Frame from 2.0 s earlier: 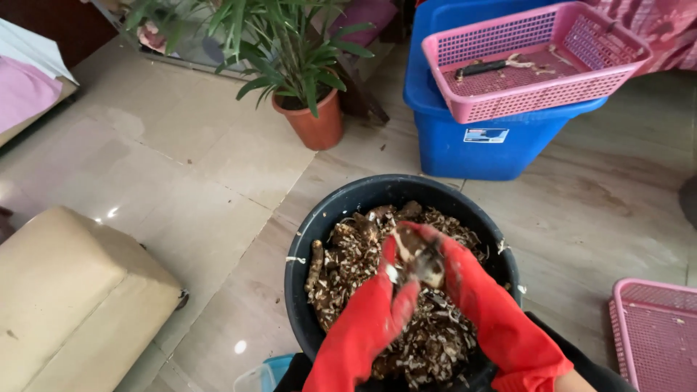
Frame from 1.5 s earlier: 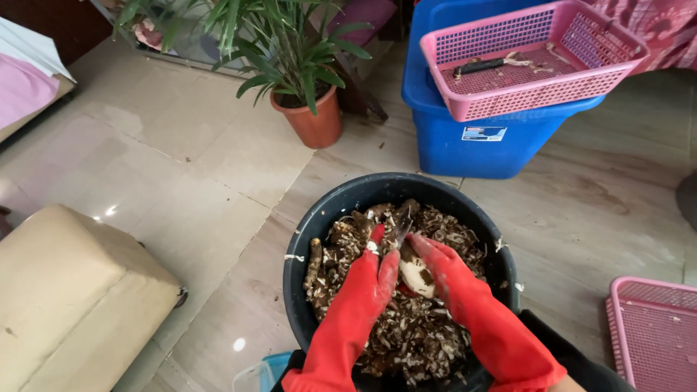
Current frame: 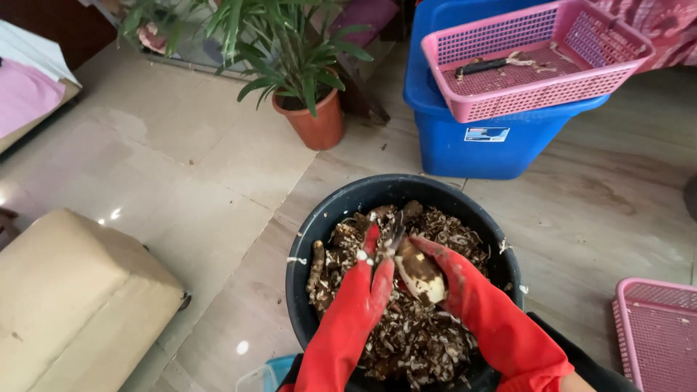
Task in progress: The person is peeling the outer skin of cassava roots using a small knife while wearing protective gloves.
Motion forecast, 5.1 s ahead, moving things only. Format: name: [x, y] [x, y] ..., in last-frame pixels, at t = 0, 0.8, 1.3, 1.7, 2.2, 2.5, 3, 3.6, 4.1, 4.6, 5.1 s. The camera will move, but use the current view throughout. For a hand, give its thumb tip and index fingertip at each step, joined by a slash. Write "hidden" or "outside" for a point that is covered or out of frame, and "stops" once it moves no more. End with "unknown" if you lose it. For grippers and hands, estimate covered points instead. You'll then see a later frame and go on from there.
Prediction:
small peeling knife: [392, 240] [411, 247] [410, 251] [404, 251] [384, 236] [407, 265] [392, 234] [410, 242] [399, 249] [410, 249] [416, 258]
mostly peeled white cassava root: [420, 272] [417, 273] [417, 273] [419, 271] [415, 269] [417, 258] [415, 275] [422, 267] [423, 266] [420, 259] [422, 265]
left hand: [384, 260]/[375, 226] [406, 266]/[379, 226] [403, 265]/[393, 278] [398, 263]/[390, 269] [381, 253]/[396, 262] [403, 272]/[393, 236] [393, 253]/[373, 224] [400, 260]/[377, 228] [393, 263]/[374, 225] [402, 261]/[395, 235] [411, 277]/[411, 270]
right hand: [412, 244]/[402, 241] [421, 241]/[411, 255] [415, 240]/[400, 242] [415, 236]/[401, 252] [413, 234]/[393, 259] [415, 232]/[405, 232] [409, 241]/[402, 256] [411, 240]/[400, 249] [417, 232]/[401, 241] [417, 231]/[404, 236] [419, 237]/[405, 235]

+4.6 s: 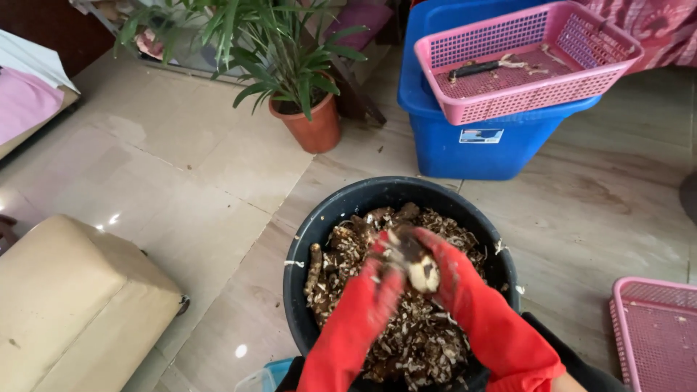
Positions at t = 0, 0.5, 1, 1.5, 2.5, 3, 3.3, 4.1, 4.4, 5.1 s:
small peeling knife: [405, 253] [411, 261] [415, 277] [403, 257] [399, 251] [420, 277] [414, 251] [395, 254] [410, 266] [417, 279]
mostly peeled white cassava root: [416, 262] [418, 268] [416, 260] [417, 278] [414, 262] [423, 253] [426, 259] [418, 266] [424, 266] [421, 258]
left hand: [396, 265]/[391, 238] [407, 281]/[407, 273] [408, 293]/[396, 285] [395, 274]/[375, 255] [403, 272]/[398, 265] [417, 296]/[405, 275] [410, 273]/[402, 266] [391, 269]/[378, 262] [405, 279]/[394, 276] [406, 298]/[395, 283]
right hand: [413, 234]/[400, 239] [415, 241]/[402, 238] [419, 234]/[407, 237] [406, 249]/[390, 254] [418, 240]/[411, 237] [422, 229]/[407, 233] [424, 231]/[415, 233] [415, 236]/[407, 241] [419, 234]/[408, 247] [420, 237]/[411, 235]

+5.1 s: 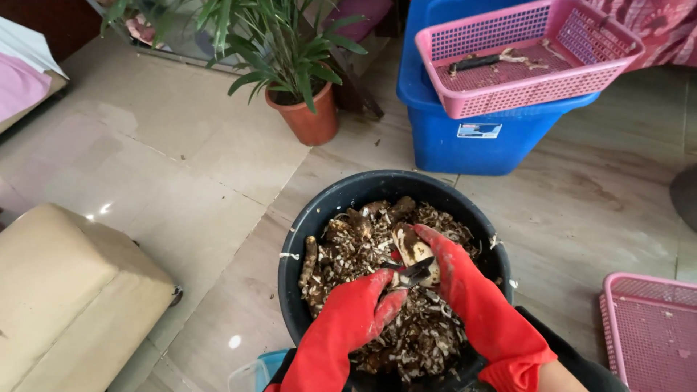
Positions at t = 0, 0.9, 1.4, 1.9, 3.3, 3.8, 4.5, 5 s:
small peeling knife: [412, 273] [413, 260] [396, 252] [396, 238] [401, 248] [410, 253] [398, 250] [395, 254]
mostly peeled white cassava root: [416, 253] [419, 254] [410, 263] [414, 268] [410, 268] [419, 261] [417, 267] [413, 254]
left hand: [400, 292]/[390, 277] [406, 276]/[392, 267] [393, 264]/[381, 245] [392, 257]/[386, 238] [396, 266]/[373, 227] [402, 269]/[386, 229] [392, 263]/[382, 226] [393, 264]/[379, 235]
right hand: [416, 231]/[406, 230] [411, 234]/[396, 233] [407, 235]/[401, 249] [408, 237]/[399, 253] [407, 230]/[391, 237] [417, 230]/[408, 237] [412, 231]/[402, 257] [411, 240]/[405, 226]

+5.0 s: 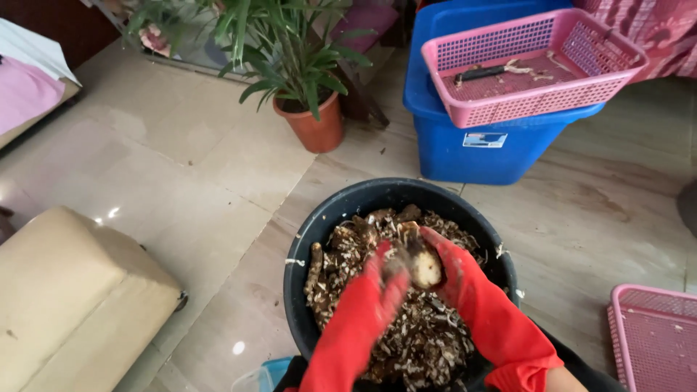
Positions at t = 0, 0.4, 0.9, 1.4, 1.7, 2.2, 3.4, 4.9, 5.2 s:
small peeling knife: [405, 258] [426, 272] [422, 265] [408, 248] [423, 271] [385, 243] [408, 256] [379, 247] [439, 277]
mostly peeled white cassava root: [421, 259] [423, 254] [424, 258] [418, 274] [419, 260] [407, 280] [418, 273] [416, 252] [430, 245]
left hand: [403, 268]/[388, 240] [419, 288]/[402, 239] [417, 274]/[393, 255] [404, 263]/[394, 233] [413, 285]/[388, 254] [391, 249]/[376, 240] [404, 266]/[387, 239] [383, 253]/[373, 252] [433, 302]/[410, 247]
right hand: [419, 245]/[413, 231] [424, 238]/[413, 230] [418, 236]/[405, 231] [416, 242]/[404, 249] [419, 244]/[407, 239] [406, 246]/[394, 261] [416, 239]/[407, 244] [418, 246]/[413, 232] [433, 220]/[420, 228]

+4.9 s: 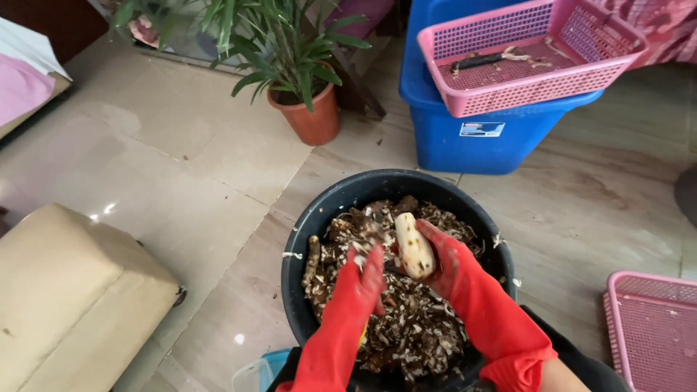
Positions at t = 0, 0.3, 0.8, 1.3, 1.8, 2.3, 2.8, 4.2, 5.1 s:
small peeling knife: [376, 242] [436, 272] [397, 239] [437, 257] [424, 261] [398, 235] [389, 245] [369, 245] [412, 265]
mostly peeled white cassava root: [414, 246] [427, 240] [422, 241] [431, 242] [430, 241] [416, 259] [414, 262] [414, 255] [416, 253]
left hand: [380, 248]/[371, 247] [431, 297]/[408, 241] [404, 255]/[384, 241] [431, 280]/[408, 234] [421, 281]/[402, 236] [403, 256]/[392, 231] [396, 260]/[389, 261] [381, 255]/[379, 254] [412, 288]/[386, 244]
right hand: [416, 240]/[411, 226] [431, 214]/[418, 222] [428, 216]/[418, 222] [444, 215]/[423, 225] [438, 214]/[420, 220] [415, 230]/[406, 235] [413, 229]/[399, 245] [413, 225]/[404, 229] [394, 257]/[406, 235]

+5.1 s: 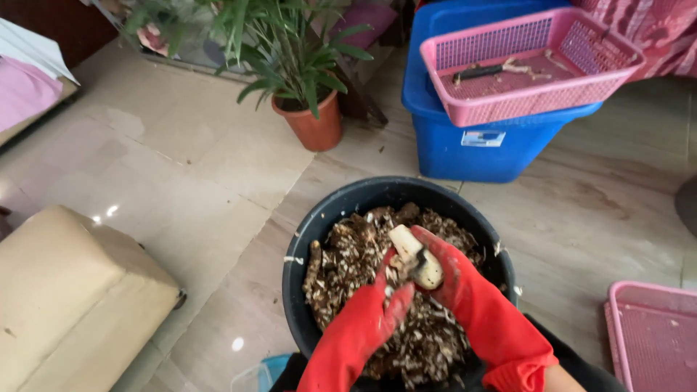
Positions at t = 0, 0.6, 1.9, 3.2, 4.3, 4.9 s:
small peeling knife: [413, 267] [363, 298] [330, 268] [310, 278] [333, 255] [355, 261]
mostly peeled white cassava root: [417, 257] [510, 236] hidden hidden hidden hidden
thick brown unpeeled cassava root: hidden hidden hidden [340, 306] [385, 269] [412, 264]
left hand: [413, 288]/[388, 246] [372, 302]/[353, 282] [326, 290]/[329, 260] [305, 310]/[301, 271] [354, 283]/[323, 214] [379, 295]/[345, 222]
right hand: [395, 260]/[407, 240] [522, 219]/[508, 224] [395, 259]/[404, 254] [329, 294]/[331, 277] [406, 317]/[373, 257] [423, 297]/[402, 231]

